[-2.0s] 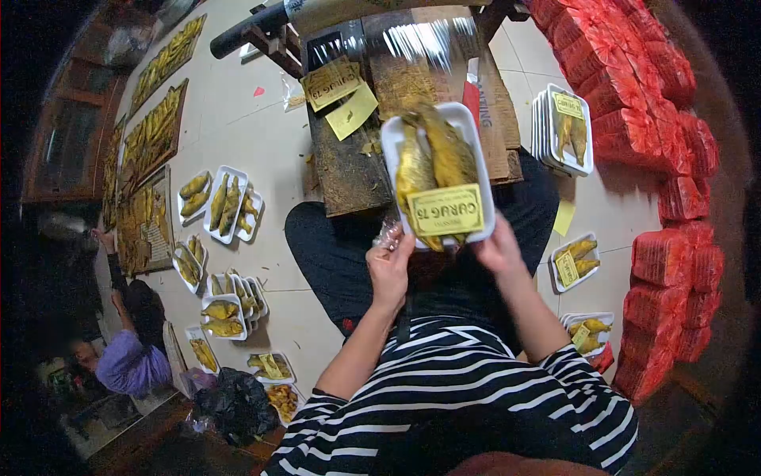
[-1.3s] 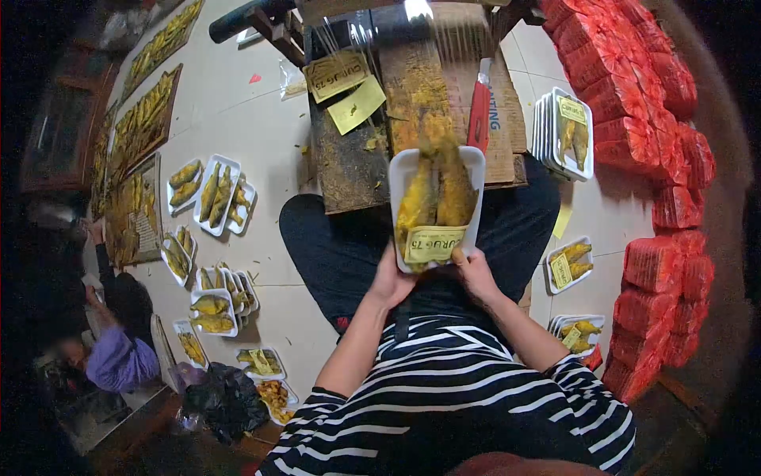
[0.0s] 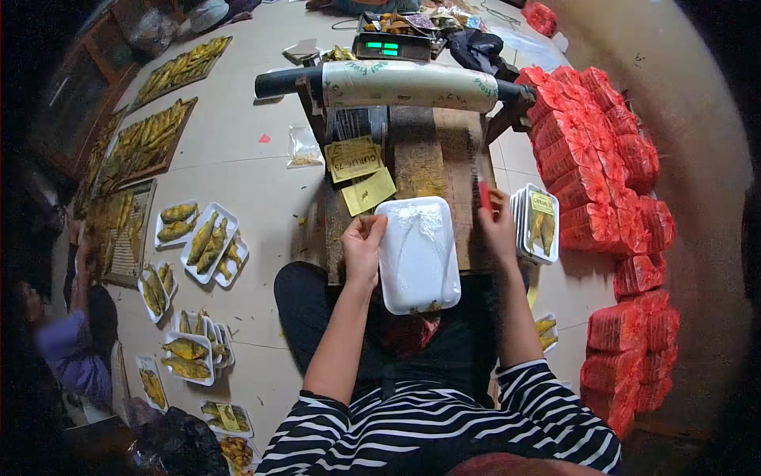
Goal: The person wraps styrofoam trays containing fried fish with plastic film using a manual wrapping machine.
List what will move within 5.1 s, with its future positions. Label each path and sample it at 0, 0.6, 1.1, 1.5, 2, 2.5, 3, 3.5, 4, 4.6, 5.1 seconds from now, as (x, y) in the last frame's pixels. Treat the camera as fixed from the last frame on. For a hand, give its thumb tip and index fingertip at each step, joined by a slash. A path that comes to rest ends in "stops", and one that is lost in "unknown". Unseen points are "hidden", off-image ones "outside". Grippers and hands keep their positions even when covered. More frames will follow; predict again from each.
white foam tray of fried fish: (417, 255) (416, 255) (420, 262) (478, 268) (542, 340) stops
white foam tray of fried fish: (187, 357) (187, 357) (187, 357) (187, 357) (187, 357) (187, 357) (190, 356) (315, 261) (424, 245) stops
red utility knife: (484, 193) (507, 209) (463, 251) stops
yellow paper label: (369, 190) (369, 190) (369, 190) (369, 190) (369, 190) (369, 190) (348, 194) (466, 203) (425, 272) stops
yellow paper label: hidden hidden hidden hidden hidden hidden hidden (452, 197) (468, 209) stops
left hand: (383, 219)/(380, 218) (363, 232)/(366, 239) (388, 236)/(380, 228) (520, 280)/(492, 227) (527, 305)/(522, 286) (217, 340)/(213, 338) (204, 380)/(203, 381) (296, 315)/(290, 302) (355, 233)/(359, 224) (348, 107)/(354, 105) (370, 125)/(369, 117)
right hand: (483, 207)/(492, 190) (524, 217)/(510, 210) (423, 229)/(427, 224) (492, 271)/(500, 228) (563, 347)/(557, 346) (552, 251)/(557, 241) (363, 194)/(357, 186) (481, 199)/(480, 195) (451, 246)/(447, 232) (469, 118)/(476, 111) (499, 123)/(484, 118)

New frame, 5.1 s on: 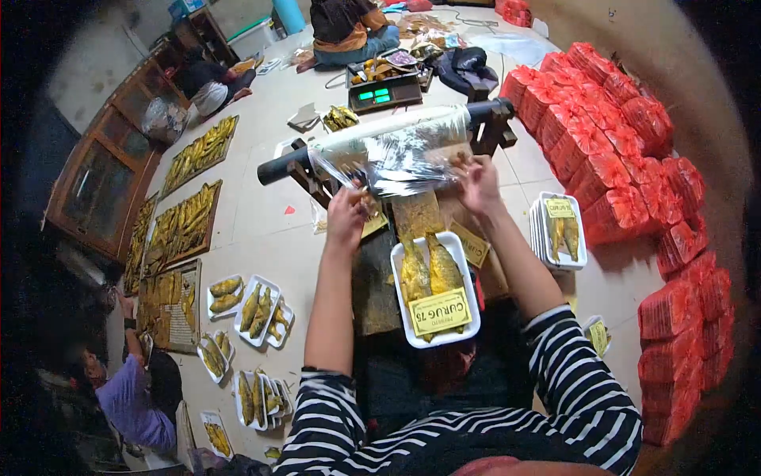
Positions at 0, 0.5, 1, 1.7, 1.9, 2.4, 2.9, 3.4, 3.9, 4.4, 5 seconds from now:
white foam tray of fried fish: (434, 288) (434, 288) (439, 308) (441, 325) (438, 324) (410, 335) (434, 313) (430, 322) (431, 298) (434, 305) (587, 355)
red utility knife: (478, 289) (478, 289) (478, 289) (478, 289) (478, 289) (478, 289) (487, 287) (383, 278) (477, 255) (486, 269) (486, 269)
yellow paper label: (440, 312) (440, 312) (447, 336) (443, 350) (444, 350) hidden hidden hidden hidden hidden (575, 368)
left hand: (356, 193)/(356, 184) (409, 348)/(431, 353) (425, 357)/(425, 348) (428, 355)/(432, 347) (434, 351)/(406, 331) (390, 268)/(392, 282) (393, 285)/(393, 283) (381, 293)/(389, 291) (373, 287)/(379, 286) (402, 287)/(378, 269) (541, 428)/(564, 412)
right hand: (477, 150)/(461, 151) (499, 327)/(488, 337) (483, 336)/(464, 329) (463, 357)/(472, 336) (464, 300)/(466, 278) (462, 380)/(441, 377) (494, 309)/(497, 291) (417, 289)/(395, 275) (492, 275)/(481, 258) (389, 270)/(382, 265) (602, 359)/(595, 351)

